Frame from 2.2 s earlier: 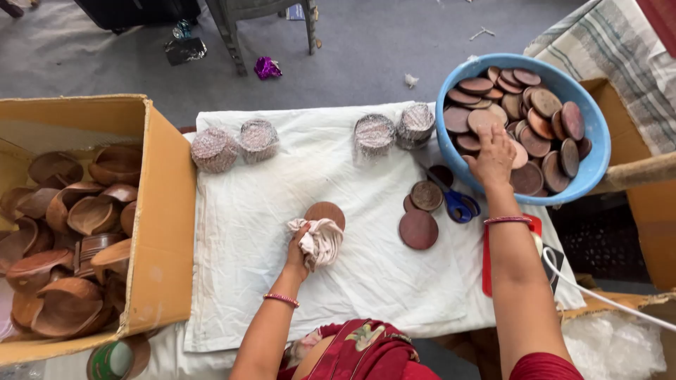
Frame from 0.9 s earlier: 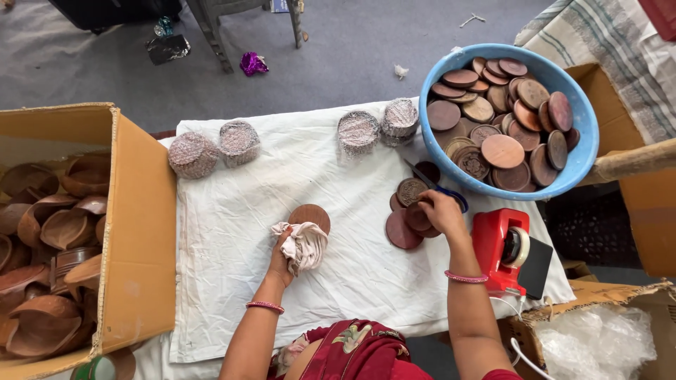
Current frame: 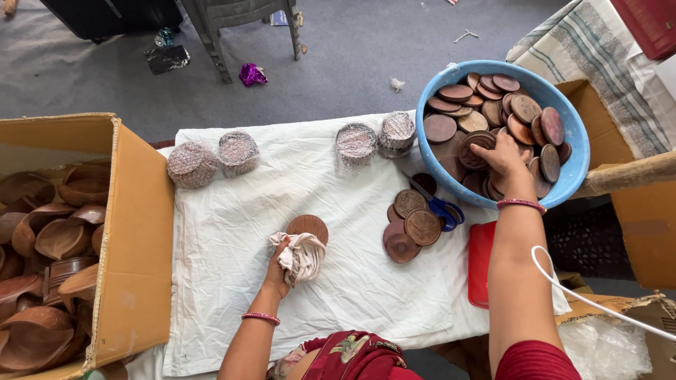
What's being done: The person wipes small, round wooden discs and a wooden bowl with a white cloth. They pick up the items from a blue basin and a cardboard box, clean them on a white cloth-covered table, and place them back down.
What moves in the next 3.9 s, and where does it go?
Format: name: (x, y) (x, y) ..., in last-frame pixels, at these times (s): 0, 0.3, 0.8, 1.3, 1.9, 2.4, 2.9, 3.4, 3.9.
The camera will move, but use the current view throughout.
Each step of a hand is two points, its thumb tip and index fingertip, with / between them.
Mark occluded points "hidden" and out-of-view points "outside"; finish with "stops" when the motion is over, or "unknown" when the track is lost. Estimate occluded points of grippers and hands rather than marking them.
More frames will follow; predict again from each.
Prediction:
bunch of dark wooden discs: (477, 149) (466, 163) (421, 230) (419, 233) (419, 233) hidden hidden hidden hidden
reddish-brown wooden discs: hidden hidden (461, 172) (461, 172) (459, 173) (418, 231) stops
smooth mauve wooden disc: hidden hidden hidden hidden hidden hidden (496, 150) (486, 117) (486, 117)
right hand: (471, 148)/(493, 138) (463, 170)/(477, 150) (419, 234)/(426, 219) (448, 215)/(451, 200) (454, 176)/(466, 165) (417, 218)/(428, 212) (487, 159)/(494, 157) (464, 160)/(473, 155) (454, 169)/(477, 152)

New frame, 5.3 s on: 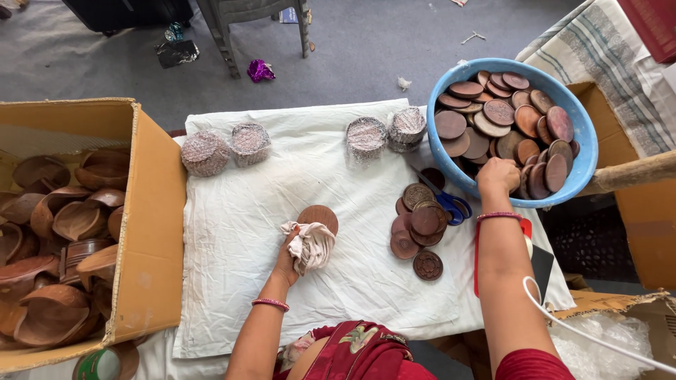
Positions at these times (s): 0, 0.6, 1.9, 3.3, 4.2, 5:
white wiping cloth: (311, 244) (310, 243) (290, 219) (300, 239) (314, 235) (312, 246)
wooden bowl-shaped holder: (317, 221) (316, 219) (304, 246) (305, 245) (317, 240) (316, 231)
stack of small brown wooden discs: (490, 166) (452, 228) (447, 238) stops
left hand: (296, 228)/(311, 228) (295, 226)/(309, 226) (278, 227)/(310, 230) (291, 230)/(305, 225) (313, 224)/(321, 222) (284, 219)/(313, 221)
right hand: (490, 169)/(499, 168) (449, 218)/(458, 209) (293, 210)/(299, 204) (300, 227)/(304, 208) (319, 222)/(320, 215) (313, 264)/(309, 257)

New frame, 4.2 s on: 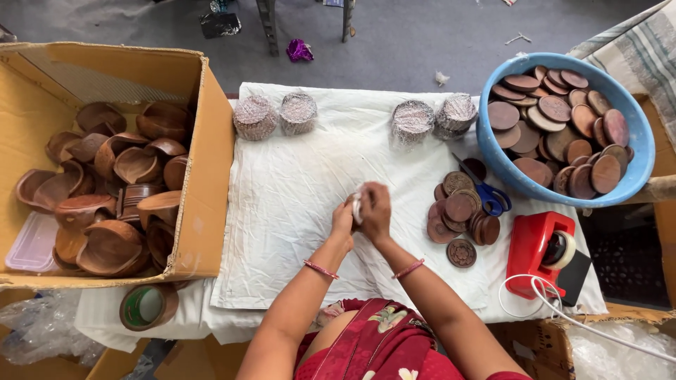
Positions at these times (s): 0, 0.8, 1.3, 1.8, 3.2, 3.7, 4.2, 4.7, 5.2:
white wiping cloth: (358, 207) (356, 217) (351, 198) (354, 198) (347, 207) (348, 206) (354, 228) (364, 212) (356, 232)
left hand: (354, 198)/(360, 198) (328, 188)/(353, 196) (332, 190)/(352, 196) (340, 193)/(346, 202) outside (392, 351)/(422, 291) (336, 196)/(339, 180) (347, 201)/(352, 190) (340, 199)/(359, 198)
right hand: (365, 194)/(367, 188) (354, 234)/(353, 227) (345, 206)/(349, 198) (352, 215)/(357, 194) (336, 228)/(350, 209) (348, 226)/(349, 215) (361, 197)/(348, 209) (353, 206)/(351, 207) (337, 245)/(346, 236)

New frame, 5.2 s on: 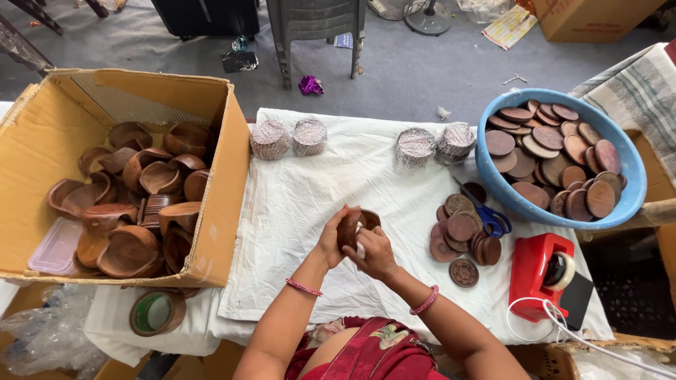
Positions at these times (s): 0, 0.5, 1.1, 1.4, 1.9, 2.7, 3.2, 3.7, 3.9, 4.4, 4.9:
white wiping cloth: (361, 239) (369, 240) (361, 218) (362, 204) (358, 207) (361, 247) (359, 215) (363, 242) (360, 203) (365, 214) (358, 223)
wooden bowl-shaped holder: (356, 229) (356, 219) (354, 215) (354, 222) (340, 210) (349, 213) (350, 222) (356, 216) (354, 223) (351, 235) (347, 229)
left hand: (347, 208)/(364, 208) (344, 205)/(360, 201) (345, 200)/(356, 191) (349, 201)/(354, 188) (326, 186)/(348, 183) (341, 204)/(346, 186) (341, 201)/(363, 207) (355, 211)/(350, 188) (349, 207)/(353, 195) (346, 212)/(358, 217) (338, 212)/(351, 215)
right hand: (343, 250)/(352, 242) (362, 204)/(360, 211) (351, 216)/(355, 214) (369, 202)/(354, 209) (360, 217)/(363, 211) (355, 218)/(354, 214) (353, 235)/(350, 229) (360, 214)/(355, 214) (360, 214)/(357, 207) (361, 237)/(358, 232) (353, 229)/(351, 223)

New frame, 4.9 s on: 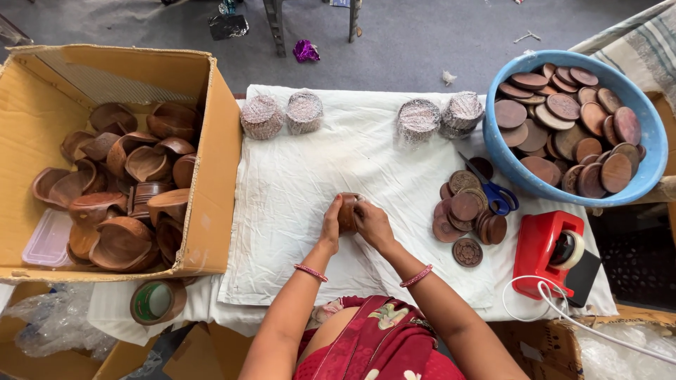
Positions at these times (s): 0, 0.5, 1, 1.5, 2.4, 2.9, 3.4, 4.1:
white wiping cloth: (359, 207) (347, 200) (347, 207) (344, 215) (347, 212) (340, 203) (333, 202) (345, 210)
wooden bowl-shaped holder: (349, 213) (341, 213) (341, 215) (341, 212) (337, 215) (334, 215) (332, 216) (343, 209)
left hand: (338, 196)/(352, 198) (330, 193)/(346, 194) (331, 193)/(346, 199) (326, 194)/(346, 199) (330, 196)/(343, 201) (328, 193)/(342, 199) (323, 194)/(339, 199) (328, 194)/(342, 198)
right hand: (354, 213)/(352, 207) (344, 221)/(340, 215) (347, 212)/(349, 205) (346, 229)/(338, 222) (352, 203)/(353, 198) (344, 210)/(339, 188) (340, 212)/(331, 192) (349, 220)/(350, 211)

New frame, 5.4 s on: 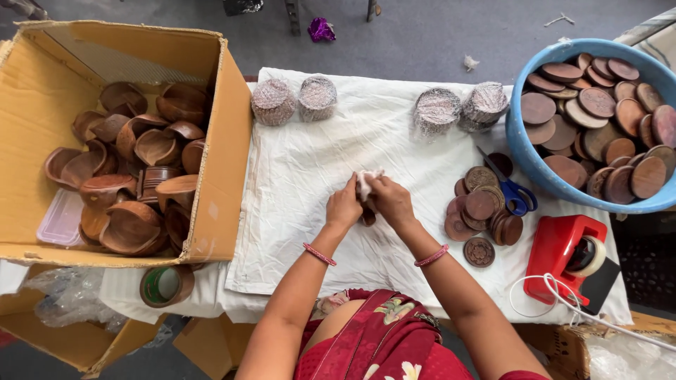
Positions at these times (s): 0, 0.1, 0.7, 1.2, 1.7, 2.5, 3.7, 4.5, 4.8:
white wiping cloth: (367, 183) (378, 197) (374, 188) (376, 189) (386, 190) (388, 183) (401, 189) (400, 192) (389, 195)
wooden bowl-shaped holder: (365, 207) (366, 199) (366, 208) (371, 206) (375, 198) (368, 202) (379, 204) (372, 205) (363, 206)
left hand: (355, 201)/(353, 176) (355, 203)/(355, 176) (356, 202)/(361, 187) (359, 197)/(363, 185) (363, 201)/(366, 182) (357, 208)/(359, 183) (373, 215)/(372, 190) (367, 218)/(368, 191) (366, 225)/(355, 196)
right hand: (372, 194)/(368, 177) (379, 196)/(376, 182) (379, 199)/(371, 183) (382, 197)/(377, 181) (381, 199)/(383, 178) (379, 200)/(377, 180) (389, 200)/(389, 192) (383, 200)/(380, 187) (375, 206)/(371, 190)

